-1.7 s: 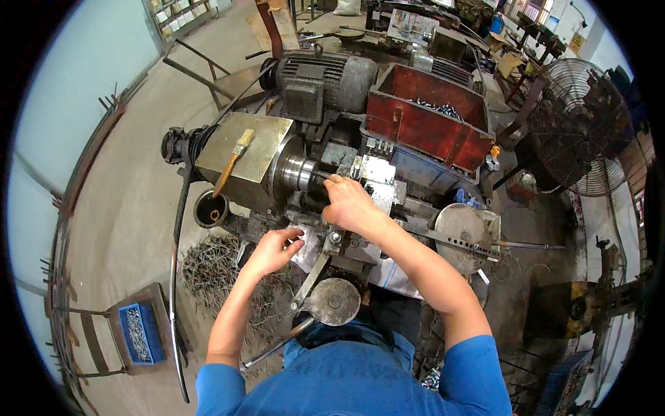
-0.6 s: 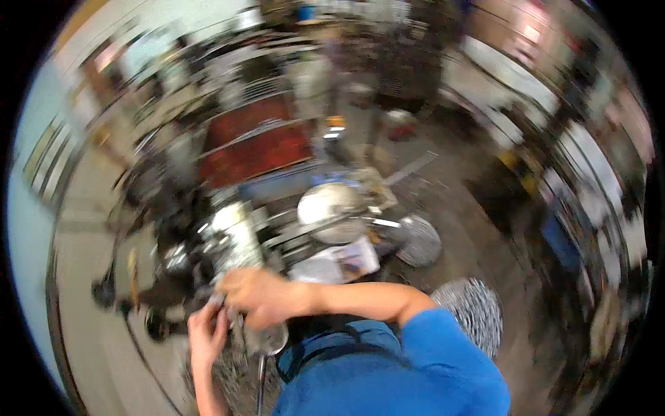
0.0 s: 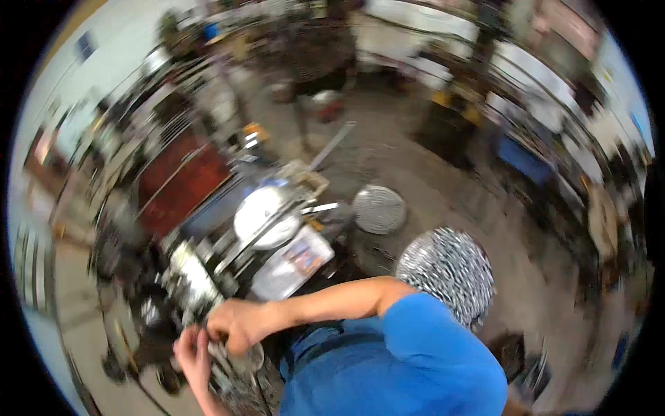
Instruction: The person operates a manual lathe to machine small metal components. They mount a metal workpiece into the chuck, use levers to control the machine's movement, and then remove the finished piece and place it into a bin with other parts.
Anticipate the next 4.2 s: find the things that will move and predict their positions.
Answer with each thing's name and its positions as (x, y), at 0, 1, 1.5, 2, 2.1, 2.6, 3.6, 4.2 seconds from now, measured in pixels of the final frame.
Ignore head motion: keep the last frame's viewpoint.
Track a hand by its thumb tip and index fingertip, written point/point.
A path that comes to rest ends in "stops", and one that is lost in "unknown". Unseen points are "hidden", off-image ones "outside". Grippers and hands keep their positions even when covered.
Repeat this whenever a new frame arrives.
small metal workpiece: hidden (172, 293) (173, 291) (174, 288) (174, 287) (174, 284) (178, 340) (231, 296)
left hand: (204, 329)/(204, 331) (182, 307)/(184, 299) (183, 305)/(185, 297) (182, 300)/(182, 294) (181, 299)/(181, 294) (180, 294)/(176, 288) (173, 343)/(174, 333) (222, 303)/(226, 285)
right hand: (236, 343)/(223, 335) (187, 298)/(176, 288) (191, 303)/(177, 289) (191, 304)/(177, 292) (189, 298)/(179, 290) (185, 290)/(179, 285) (359, 246)/(354, 239) (393, 249)/(389, 238)

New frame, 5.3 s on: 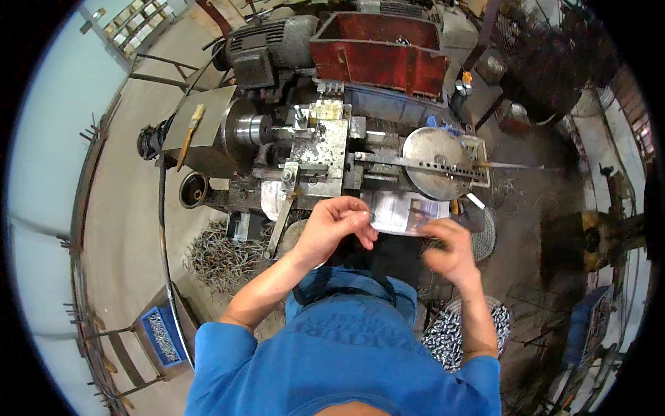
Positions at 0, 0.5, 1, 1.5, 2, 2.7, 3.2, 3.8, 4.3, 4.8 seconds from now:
long bent clamping lever: (164, 260) (164, 260) (164, 260) (164, 260) (164, 260) (154, 249) (175, 222) stops
small metal workpiece: (369, 216) (333, 217) (293, 212) (300, 206) (301, 200) (340, 155) (499, 197) (474, 223) hidden hidden
left hand: (366, 216)/(372, 214) (332, 211)/(336, 220) (279, 198)/(301, 217) (290, 197)/(310, 208) (297, 195)/(304, 203) (181, 255)/(174, 248) (176, 255)/(178, 247) (171, 252)/(172, 247) (163, 245)/(156, 233) (387, 103)/(404, 103)
right hand: (431, 252)/(426, 231) (349, 249)/(332, 233) (323, 242)/(293, 209) (327, 239)/(306, 217) (319, 234)/(299, 218) (356, 165)/(347, 149) (498, 201)/(499, 200) (473, 231)/(472, 223) (485, 254)/(489, 238) (410, 292)/(399, 186)

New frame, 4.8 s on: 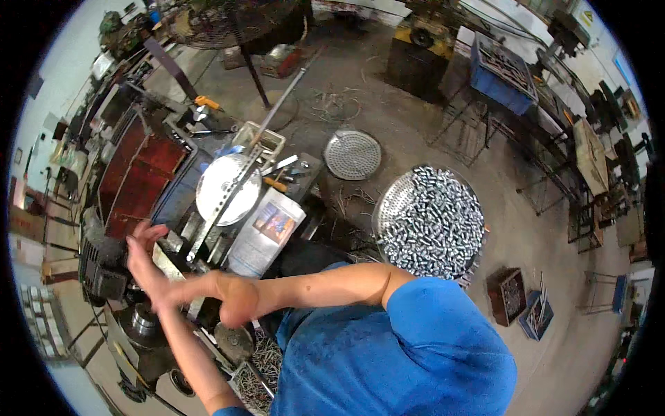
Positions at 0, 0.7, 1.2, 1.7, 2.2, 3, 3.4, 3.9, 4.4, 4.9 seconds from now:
long bent clamping lever: (171, 406) (171, 406) (171, 406) (171, 406) (171, 406) (171, 406) (171, 406) outside outside outside
small metal workpiece: hidden (413, 201) (411, 198) (341, 235) (210, 297) (181, 331) (172, 324) (160, 295) (160, 290) (155, 300)
left hand: (133, 245)/(145, 222) (119, 319)/(118, 298) (149, 332)/(149, 318) (173, 334)/(172, 321) (205, 311)/(220, 309) (177, 339)/(191, 340) (168, 358)/(173, 351) outside outside outside
right hand: (221, 340)/(158, 298) (413, 217)/(413, 209) (414, 211)/(414, 205) (419, 204)/(419, 198) (242, 307)/(213, 311) (197, 335)/(182, 348) (177, 327)/(169, 329) (166, 300)/(160, 299) (162, 300)/(159, 298) (162, 306)/(157, 302)

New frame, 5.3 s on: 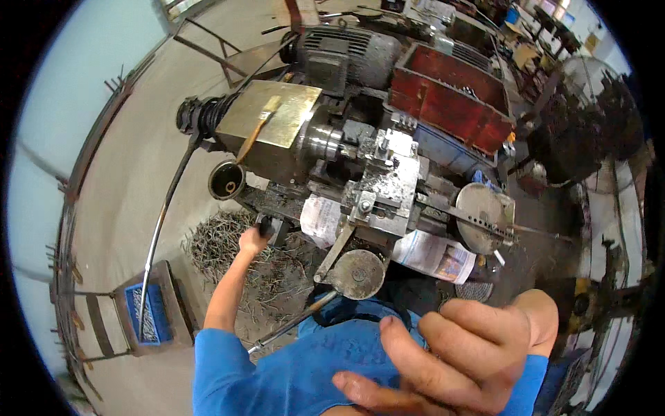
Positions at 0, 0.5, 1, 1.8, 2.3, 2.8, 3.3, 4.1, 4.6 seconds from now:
long bent clamping lever: (159, 229) (159, 229) (159, 229) (159, 229) (159, 229) (159, 229) (159, 229) (168, 220) (191, 237)
cross-slide lever with round hub: (291, 324) (291, 324) (291, 324) (283, 312) (281, 308) (283, 308) (277, 321) stops
carriage feed lever with large disc: (542, 233) (542, 233) (529, 232) (494, 309) (470, 307) (471, 307) (526, 283) stops
lathe carriage with tool post: (391, 182) (391, 182) (391, 182) (378, 175) (369, 175) (363, 175) (376, 179) (384, 182) (384, 182)
left hand: (267, 236)/(258, 229) (239, 231)/(237, 221) (273, 298)/(270, 286) (287, 316)/(296, 306) (281, 314)/(291, 307) (284, 318)/(289, 309) (258, 231)/(247, 225) (189, 207)/(186, 200) (199, 253)/(186, 260)
right hand: (384, 377)/(346, 377) (447, 292)/(442, 263) (531, 245)/(538, 226) (493, 338)/(498, 337) (451, 354)/(456, 353) (456, 353)/(462, 351) (525, 287)/(537, 275) (363, 164)/(363, 156) (348, 160)/(349, 154)

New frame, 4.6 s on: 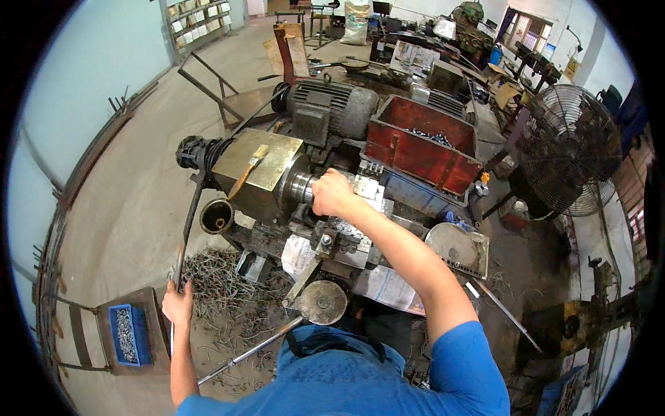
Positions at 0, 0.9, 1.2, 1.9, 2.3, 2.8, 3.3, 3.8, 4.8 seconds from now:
long bent clamping lever: (181, 265) (183, 235) stops
left hand: (186, 282)/(174, 287) (167, 166)/(172, 174) (176, 145)/(181, 155) (183, 146)/(191, 143) (176, 154)/(184, 158) (132, 222)/(134, 225) (141, 200)/(141, 202) (170, 225)/(171, 219) (365, 270)/(365, 285)
right hand: (323, 205)/(324, 200) (317, 191)/(317, 161) (321, 176)/(323, 165) (325, 176)/(328, 168) (313, 179)/(317, 167) (407, 284)/(418, 261) (464, 368)/(468, 362) (457, 312)/(462, 299) (378, 310)/(368, 283)

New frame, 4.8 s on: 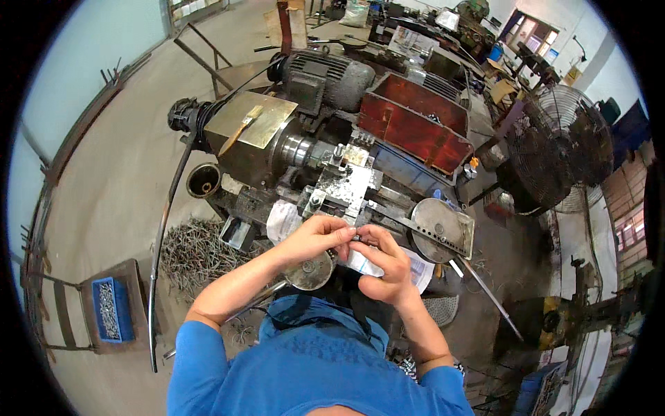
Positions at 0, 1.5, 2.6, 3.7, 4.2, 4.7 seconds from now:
long bent clamping lever: (161, 239) (161, 239) (164, 236) (136, 217) stops
cross-slide lever with round hub: (256, 301) (256, 301) (256, 301) (256, 301) (256, 301) (244, 314)
carriage feed lever with large disc: (494, 301) (494, 301) (494, 301) (494, 301) (468, 318) (435, 319)
lathe carriage with tool post: (346, 187) (346, 187) (346, 187) (346, 187) (333, 204) (328, 204)
small metal workpiece: (355, 235) (313, 205) (318, 162) (312, 163) stops
left hand: (354, 231)/(353, 248) (313, 204)/(304, 211) (163, 271)/(157, 259) (225, 241)/(223, 232) (215, 274)/(212, 264) (249, 320)/(256, 309)
right hand: (365, 274)/(356, 244) (327, 231)/(310, 212) (318, 175)/(315, 165) (448, 252)/(448, 234) (468, 340)/(478, 332) (418, 360)/(423, 357)

